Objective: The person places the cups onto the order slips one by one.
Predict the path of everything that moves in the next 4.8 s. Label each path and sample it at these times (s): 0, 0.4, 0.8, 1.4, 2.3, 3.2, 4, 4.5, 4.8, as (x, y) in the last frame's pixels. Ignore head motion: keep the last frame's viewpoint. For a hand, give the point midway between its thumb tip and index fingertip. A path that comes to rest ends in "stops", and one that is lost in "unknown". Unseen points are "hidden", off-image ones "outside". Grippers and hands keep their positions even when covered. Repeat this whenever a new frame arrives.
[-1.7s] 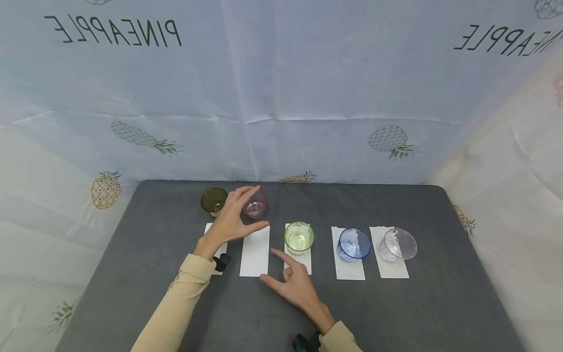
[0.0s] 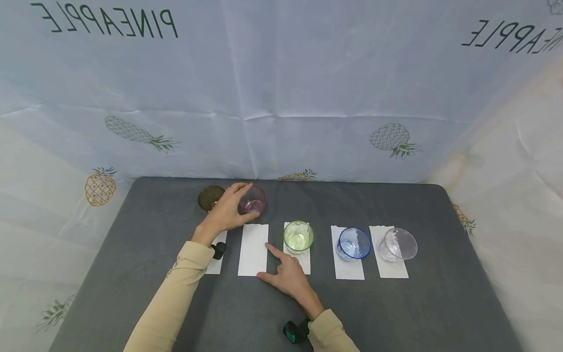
pink translucent cup: (252, 200) (254, 200) (254, 201) (254, 201) (252, 203) (249, 223) (249, 238) stops
left hand: (253, 199) (255, 200) (256, 200) (256, 200) (253, 202) (252, 224) (253, 239) stops

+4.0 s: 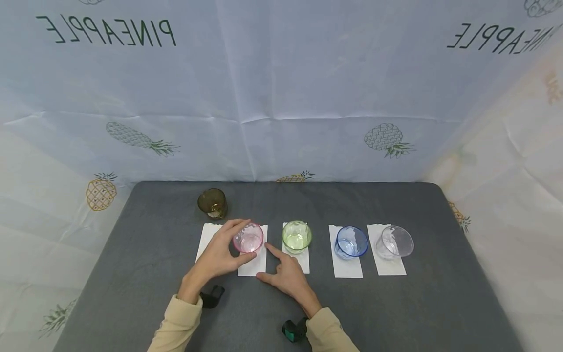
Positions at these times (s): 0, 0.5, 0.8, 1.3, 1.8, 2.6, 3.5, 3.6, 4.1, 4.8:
left hand: (252, 239) (252, 240) (253, 240) (254, 240) (254, 240) (253, 241) (210, 205) stops
right hand: (260, 263) (260, 263) (260, 263) (260, 262) (260, 263) (262, 272) (223, 277) (220, 274) (216, 267) (217, 264)

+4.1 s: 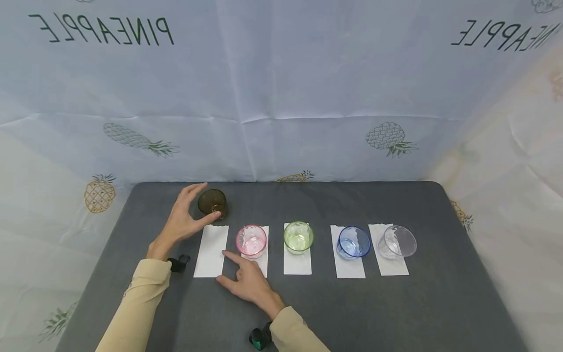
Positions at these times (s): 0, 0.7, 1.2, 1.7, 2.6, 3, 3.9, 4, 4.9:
dark brown translucent cup: (212, 204) (213, 204) (214, 204) (214, 204) (211, 204) (208, 208) (202, 226) (201, 229) (204, 241)
left hand: (209, 200) (211, 202) (212, 202) (212, 201) (209, 202) (207, 207) (202, 227) (202, 230) (205, 241)

